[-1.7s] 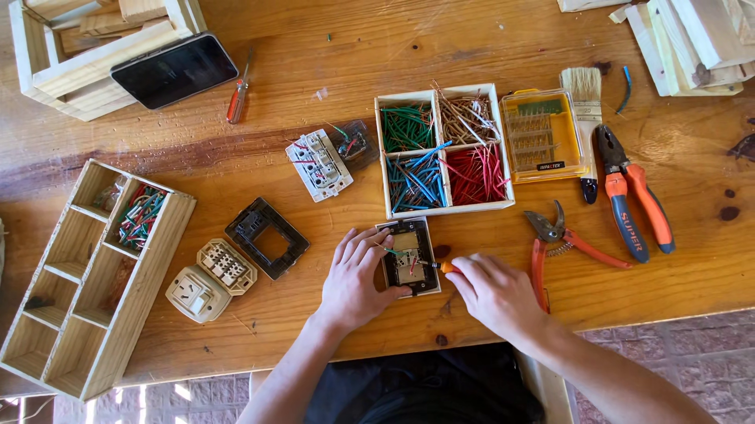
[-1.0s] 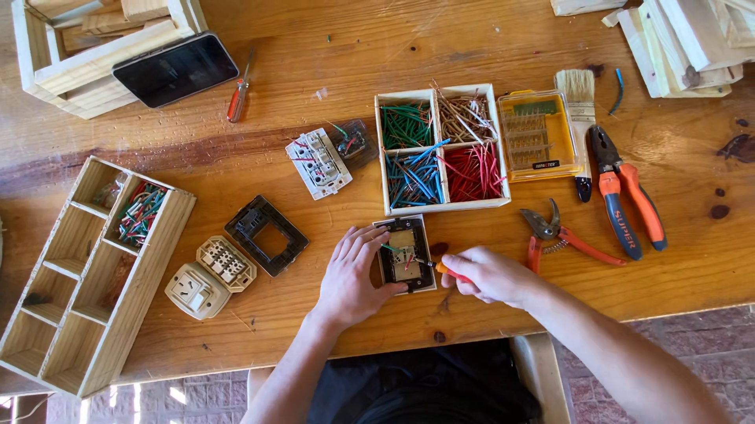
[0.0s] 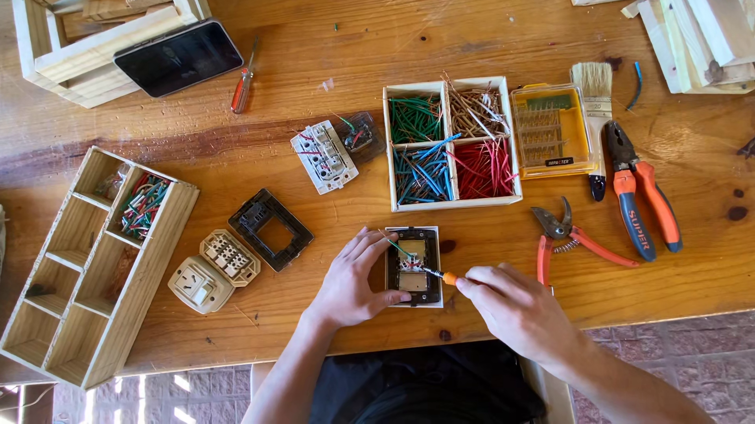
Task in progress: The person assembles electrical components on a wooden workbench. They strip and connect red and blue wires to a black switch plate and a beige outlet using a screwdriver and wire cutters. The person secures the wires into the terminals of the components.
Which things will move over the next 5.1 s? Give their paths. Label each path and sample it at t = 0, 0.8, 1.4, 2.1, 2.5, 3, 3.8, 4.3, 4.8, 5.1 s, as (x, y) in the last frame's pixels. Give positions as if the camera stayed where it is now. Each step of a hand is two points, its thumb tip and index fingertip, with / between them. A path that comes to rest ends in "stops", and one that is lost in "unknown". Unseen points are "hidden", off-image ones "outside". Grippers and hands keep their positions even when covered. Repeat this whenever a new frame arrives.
black and white switch plate with wires: (413, 267) (414, 260) (414, 261) (409, 251) (408, 247) (408, 245) (400, 256) stops
red screwdriver with orange collar: (454, 280) (459, 276) (461, 280) (464, 247) (462, 261) stops
short blue wire: hidden hidden hidden hidden hidden (434, 163) (418, 252) (442, 267) (440, 283) (449, 271)
left hand: (411, 298)/(394, 236) (414, 298)/(396, 235) (410, 300)/(398, 237) (409, 284)/(392, 229) (409, 281)/(392, 226) (411, 282)/(392, 225) (397, 276)/(391, 275) (403, 293)/(405, 290) (412, 304)/(415, 313) (400, 293)/(407, 300)
right hand: (470, 293)/(462, 279) (462, 282)/(461, 277) (460, 266)/(464, 297) (457, 244)/(468, 240) (434, 190)/(438, 177) (436, 177)/(435, 173) (414, 269)/(403, 263) (426, 274)/(428, 271) (435, 296)/(420, 292) (440, 284)/(432, 280)

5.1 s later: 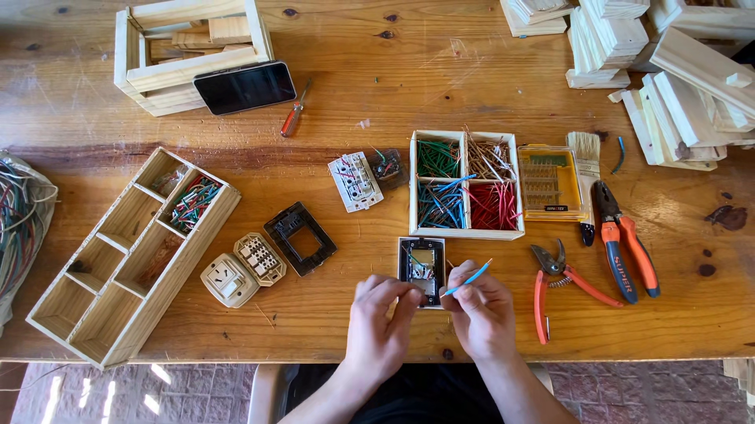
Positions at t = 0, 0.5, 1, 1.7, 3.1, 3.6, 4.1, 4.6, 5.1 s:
short blue wire: (466, 280) (459, 281) (445, 305) (445, 292) (451, 298) (441, 308) (431, 294) (433, 309) (409, 312)
left hand: (423, 293)/(428, 302) (437, 300)/(438, 297) (409, 287)/(422, 286) (431, 295)/(431, 294) (436, 302)/(431, 296) (425, 309)/(420, 318) (411, 290)/(406, 297) (402, 296)/(401, 296) (401, 309)/(397, 311)
right hand: (458, 290)/(451, 287) (456, 291)/(442, 289) (451, 311)/(452, 312) (457, 296)/(457, 288) (461, 286)/(477, 328) (454, 297)/(470, 320) (446, 306)/(451, 290) (447, 303)/(451, 300) (412, 326)/(416, 323)

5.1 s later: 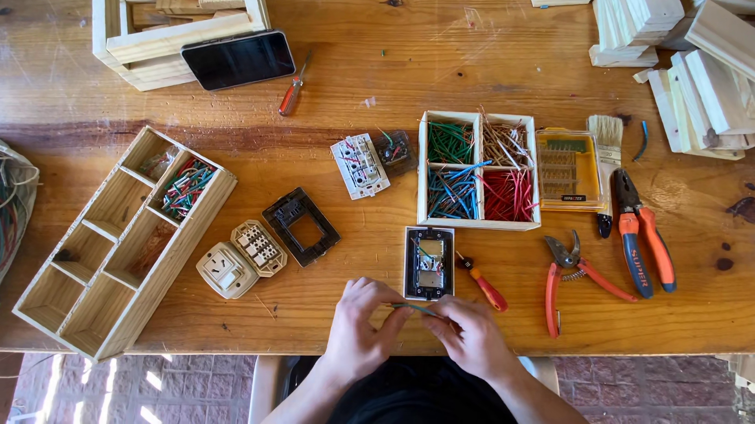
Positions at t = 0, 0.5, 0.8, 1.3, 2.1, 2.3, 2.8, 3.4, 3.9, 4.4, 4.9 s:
short blue wire: (416, 309) (410, 282) (417, 267) (416, 263) (407, 257) (409, 258) (405, 276) (413, 264) (420, 264) (432, 264) (428, 263)
left hand: (408, 306)/(404, 308) (407, 287)/(404, 285) (412, 269)/(408, 271) (418, 266)/(411, 273) (406, 270)/(386, 262) (406, 270)/(409, 266) (419, 279)/(420, 267) (422, 265)/(421, 260) (425, 264)/(425, 257) (428, 263)/(431, 265) (419, 269)/(427, 264)
right hand: (419, 323)/(423, 319) (422, 299)/(425, 293) (421, 296)/(423, 290) (424, 297)/(426, 293) (422, 296)/(424, 293) (422, 296)/(424, 293) (424, 296)/(424, 294) (425, 295)/(426, 294) (426, 296)/(427, 296) stops

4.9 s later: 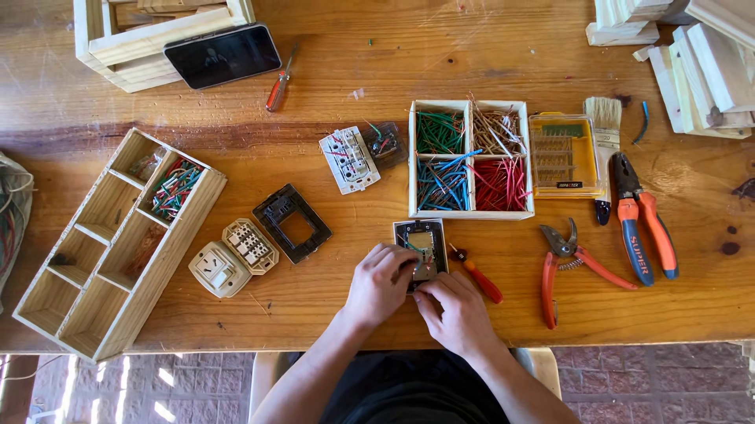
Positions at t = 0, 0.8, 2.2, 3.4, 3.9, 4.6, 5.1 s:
red screwdriver with orange collar: (477, 273) (477, 273) (449, 296) (441, 287) (439, 287) (437, 287) (437, 279)
left hand: (410, 263)/(418, 258) (398, 306)/(395, 271) (413, 280)/(404, 240) stops
right hand: (418, 294)/(421, 295) (435, 287)/(441, 290) (446, 293)/(457, 278) (443, 284)/(450, 281) (442, 282)/(445, 278) (432, 295)/(451, 273) (440, 281)/(449, 282)

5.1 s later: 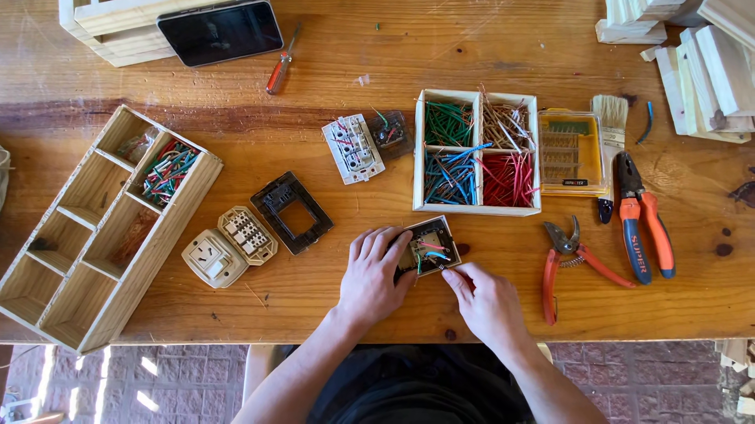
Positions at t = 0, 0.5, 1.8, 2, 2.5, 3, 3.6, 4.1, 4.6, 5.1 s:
red screwdriver with orange collar: (457, 276) (456, 282) (454, 276) (456, 276) (456, 278) (460, 283) (494, 251) (459, 246) stops
short blue wire: (436, 254) (437, 255) (433, 253) (434, 253) (433, 252) (434, 254) (420, 256) (416, 250) (420, 251) (413, 255)
left hand: (415, 274)/(409, 232) (415, 276)/(410, 235) (416, 273)/(405, 231) (416, 273)/(405, 232) (415, 274)/(407, 234) (414, 275)/(406, 234) (381, 251)/(374, 246) (421, 257)/(422, 251) (413, 256)/(417, 252) (405, 265)/(404, 257)
right hand: (445, 276)/(454, 277) (450, 263)/(448, 294) (450, 282)/(454, 270) (451, 278)/(453, 271) (454, 266)/(448, 277) (456, 264)/(450, 279) (482, 252)/(490, 241) (443, 270)/(439, 248) (440, 268)/(441, 255) (430, 265)/(443, 251)

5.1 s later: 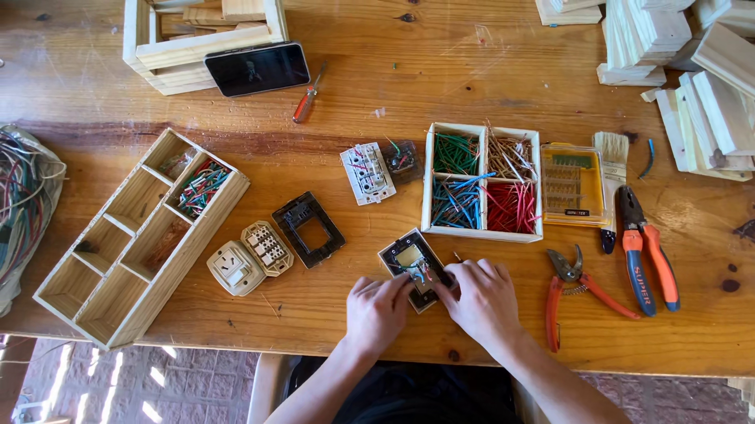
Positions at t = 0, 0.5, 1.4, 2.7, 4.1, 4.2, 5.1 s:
black and white switch plate with wires: (416, 270) (368, 238) (326, 199) stops
red screwdriver with orange collar: (459, 259) (459, 259) (459, 259) (482, 281) stops
short blue wire: (418, 274) (374, 239) (318, 196) stops
black rectangular mounting frame: (309, 230) (309, 235) (387, 287) (428, 281) (435, 276) stops
left hand: (410, 283)/(409, 275) (338, 279)/(326, 257) (396, 343)/(397, 326) (429, 275)/(429, 251) (436, 270)/(434, 248) stops
right hand: (434, 285)/(447, 272) (392, 244)/(408, 255) (349, 214)/(366, 219) (483, 292)/(486, 282) (539, 234)/(537, 227) (547, 212)/(546, 208) (523, 166)/(523, 170)

